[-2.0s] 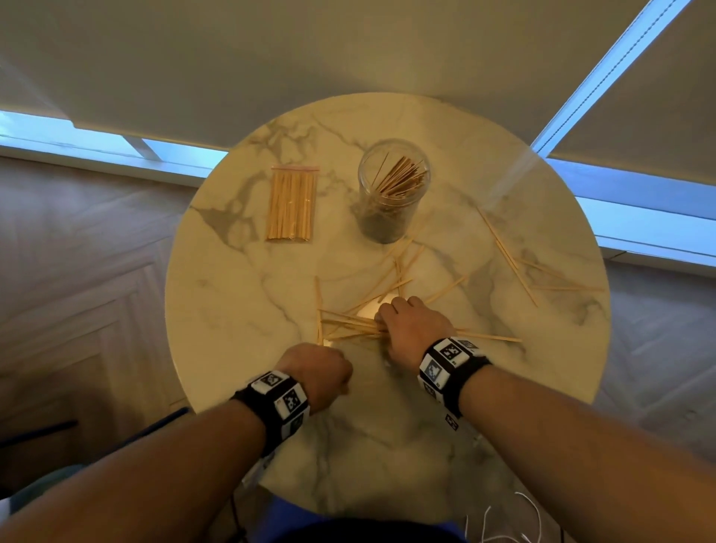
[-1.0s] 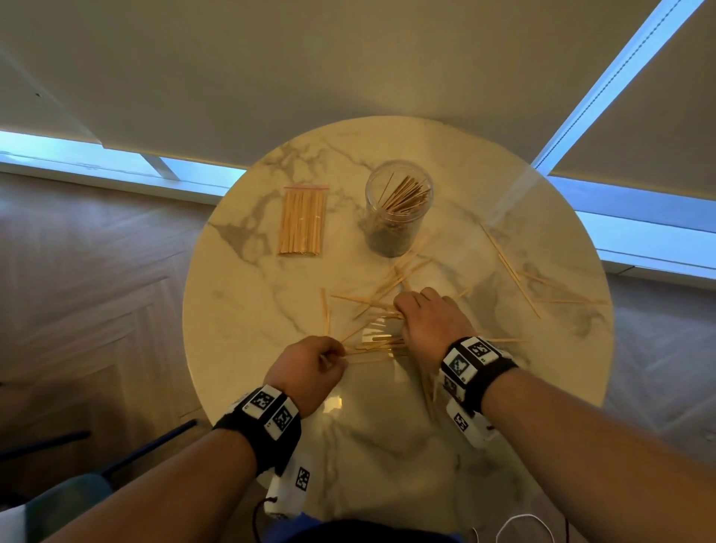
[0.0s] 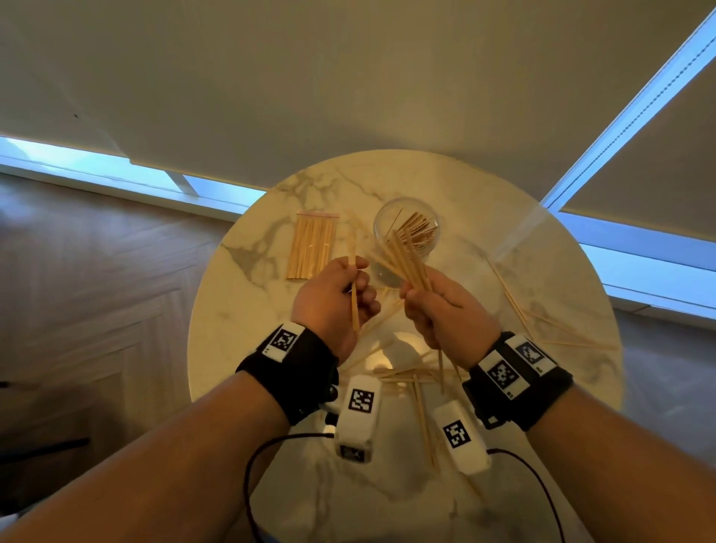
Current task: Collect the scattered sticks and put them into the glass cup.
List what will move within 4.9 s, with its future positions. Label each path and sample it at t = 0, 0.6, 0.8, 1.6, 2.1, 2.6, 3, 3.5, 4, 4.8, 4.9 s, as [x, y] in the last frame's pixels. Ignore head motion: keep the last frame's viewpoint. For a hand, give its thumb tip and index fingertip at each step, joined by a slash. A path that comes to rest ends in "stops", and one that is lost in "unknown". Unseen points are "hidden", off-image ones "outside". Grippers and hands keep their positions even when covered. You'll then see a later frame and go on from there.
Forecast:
bunch of wooden sticks: [416, 275] [378, 291] [412, 296] [467, 228] [412, 264] [399, 270] [388, 218] [406, 226] [384, 161] hidden hidden
left hand: [351, 269]/[363, 268] [327, 238]/[347, 253] [294, 224]/[321, 243] [439, 289]/[429, 319] [402, 241]/[416, 273] [404, 253]/[417, 290] [405, 212]/[420, 233] [453, 236]/[434, 240] [406, 134]/[408, 185] [378, 251]/[355, 220] [358, 287]/[342, 264]
right hand: [411, 289]/[404, 295] [385, 319]/[390, 338] [399, 305]/[406, 330] [492, 169]/[469, 200] [414, 228]/[397, 203] [401, 229]/[396, 279] [465, 223]/[417, 238] [423, 243]/[389, 228] [484, 275]/[442, 282] [507, 328]/[495, 314] [493, 346]/[478, 332]

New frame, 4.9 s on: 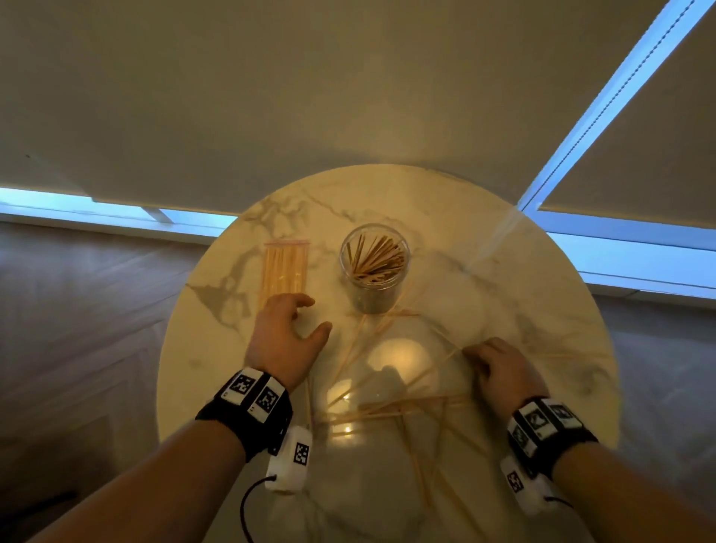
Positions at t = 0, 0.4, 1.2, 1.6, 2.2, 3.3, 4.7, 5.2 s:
bunch of wooden sticks: [403, 405] [390, 406] [418, 399] [418, 418] [427, 423] [379, 416] [460, 270] [423, 328]
left hand: [330, 325]/[311, 300] [347, 425]/[312, 370] [368, 439]/[383, 362] [376, 430]/[390, 406] [381, 419]/[391, 401] [350, 423]/[362, 403] [348, 330]/[408, 341] [390, 330]/[439, 357]
right hand: [481, 366]/[465, 352] [413, 348]/[398, 302] [563, 360]/[553, 348] [466, 378]/[458, 372] [403, 494]/[425, 462] [404, 421]/[398, 401] [419, 216]/[405, 240] [384, 295]/[393, 333]

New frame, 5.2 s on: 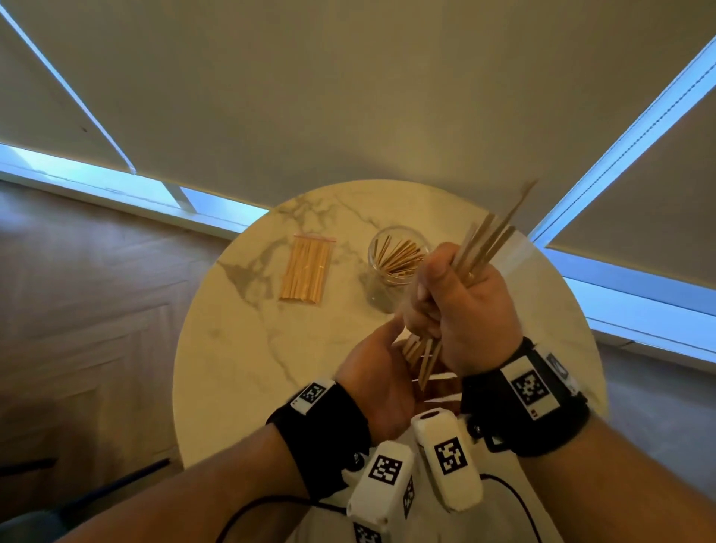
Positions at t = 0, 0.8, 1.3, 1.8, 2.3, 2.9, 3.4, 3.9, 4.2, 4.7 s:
bunch of wooden sticks: [459, 286] [419, 300] [434, 230] [397, 240] hidden hidden hidden hidden hidden hidden
few thin wooden sticks: hidden hidden hidden hidden hidden hidden [365, 411] [369, 406] [377, 398] [364, 365]
few thin wooden sticks: hidden hidden hidden hidden hidden hidden [475, 414] [471, 423] [474, 412] [467, 393]
left hand: [412, 311]/[453, 341] [395, 309]/[418, 307] [383, 251]/[379, 240] [395, 283]/[375, 233] [389, 284]/[376, 235] [384, 281]/[376, 236] [348, 435]/[343, 413] [360, 433]/[365, 419] [382, 413]/[370, 390] [352, 375]/[350, 371]
right hand: [434, 252]/[427, 297] [371, 298]/[390, 306] [421, 206]/[430, 236] [376, 246]/[419, 196] [379, 270]/[380, 259] [372, 267]/[378, 252] [505, 442]/[484, 418] [487, 428]/[488, 427] [492, 426]/[479, 410] [480, 407]/[474, 403]

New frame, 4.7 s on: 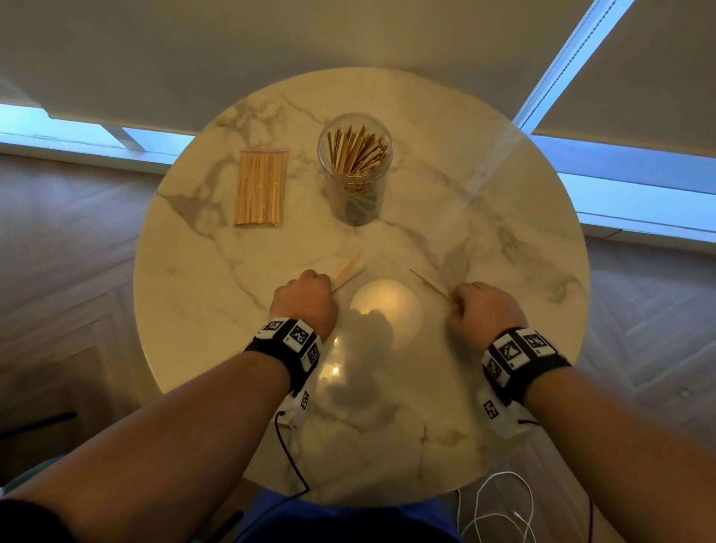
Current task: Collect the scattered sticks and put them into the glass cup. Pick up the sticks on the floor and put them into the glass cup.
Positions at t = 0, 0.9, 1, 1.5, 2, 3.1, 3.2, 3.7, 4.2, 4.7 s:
few thin wooden sticks: [336, 282] [331, 283] [331, 280] [363, 267] [355, 211] hidden hidden hidden hidden hidden
few thin wooden sticks: [445, 296] [413, 306] [414, 305] [393, 259] [357, 211] hidden hidden hidden hidden hidden
left hand: [324, 293]/[323, 291] [316, 282]/[320, 276] [314, 281]/[319, 274] [363, 284]/[366, 272] [358, 245]/[374, 221] [364, 166]/[335, 112] [360, 165]/[336, 114] [358, 170]/[330, 117] [359, 345]/[354, 308] [426, 510]/[430, 487]
right hand: [459, 307]/[454, 304] [422, 319]/[422, 316] [423, 320]/[422, 316] [397, 277]/[394, 268] [363, 231]/[357, 235] [365, 114]/[348, 114] [360, 148]/[348, 138] [339, 142]/[333, 164] [566, 385]/[550, 380] outside

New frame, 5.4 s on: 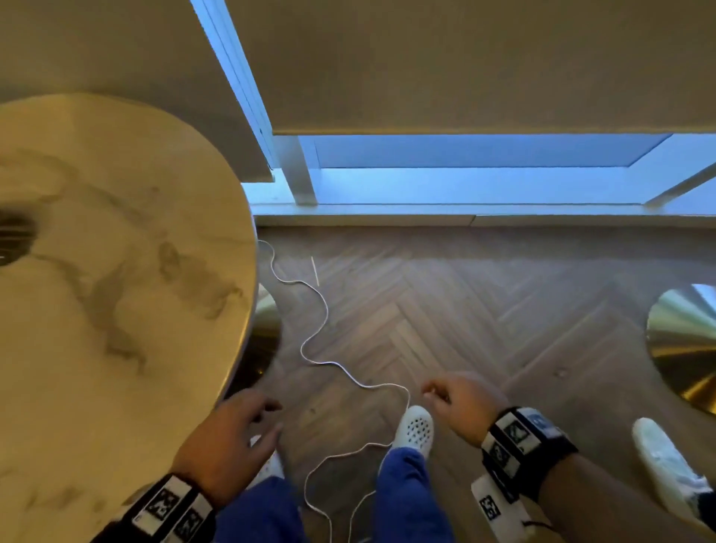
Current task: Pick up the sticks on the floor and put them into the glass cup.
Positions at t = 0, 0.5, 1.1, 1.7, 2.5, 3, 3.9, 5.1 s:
single wooden stick: [315, 271] [315, 271] [315, 271] [326, 283] [160, 336] hidden hidden hidden
left hand: [282, 438]/[284, 419] [338, 321]/[337, 321] [321, 320]/[320, 319] [337, 339]/[332, 350] [105, 444]/[89, 414] outside outside outside
right hand: [426, 393]/[421, 392] [401, 300]/[403, 303] [329, 279]/[314, 274] [338, 282]/[332, 284] [336, 326]/[319, 320] outside outside outside

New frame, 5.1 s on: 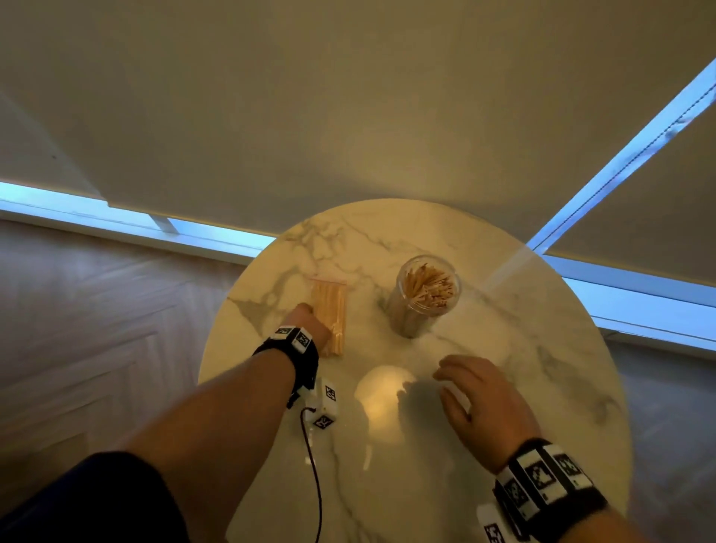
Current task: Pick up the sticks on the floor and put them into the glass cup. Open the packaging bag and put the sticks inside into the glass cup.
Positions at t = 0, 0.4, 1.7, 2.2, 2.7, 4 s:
clear zip bag of sticks: [328, 317] hidden outside outside outside outside

